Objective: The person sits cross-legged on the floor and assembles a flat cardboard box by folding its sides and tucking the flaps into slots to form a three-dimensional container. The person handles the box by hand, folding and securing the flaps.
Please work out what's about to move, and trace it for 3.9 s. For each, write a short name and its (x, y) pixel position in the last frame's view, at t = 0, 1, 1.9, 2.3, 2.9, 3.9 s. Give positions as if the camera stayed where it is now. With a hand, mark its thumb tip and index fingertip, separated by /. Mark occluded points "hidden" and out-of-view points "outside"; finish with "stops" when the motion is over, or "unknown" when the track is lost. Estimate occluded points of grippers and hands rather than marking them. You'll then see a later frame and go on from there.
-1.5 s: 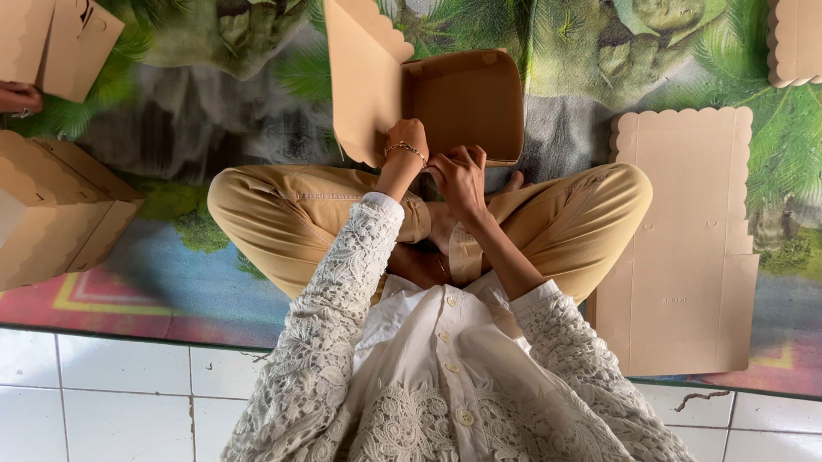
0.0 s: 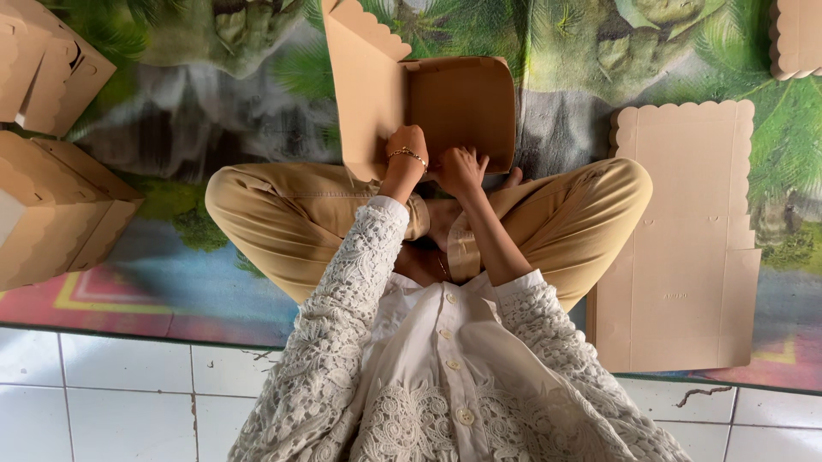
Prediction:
brown cardboard box with scalloped lid: (426, 105) (434, 106) (439, 104) (443, 103) (457, 96) (462, 96)
left hand: (414, 146)/(416, 149) (419, 141)/(423, 145) (433, 189)/(415, 188) (426, 168)/(417, 170) (420, 147)/(416, 155) (430, 151)/(426, 156)
right hand: (428, 175)/(443, 174) (439, 165)/(439, 172) (434, 158)/(436, 156) (421, 151)/(423, 150) (422, 140)/(424, 141) (426, 140)/(419, 140)

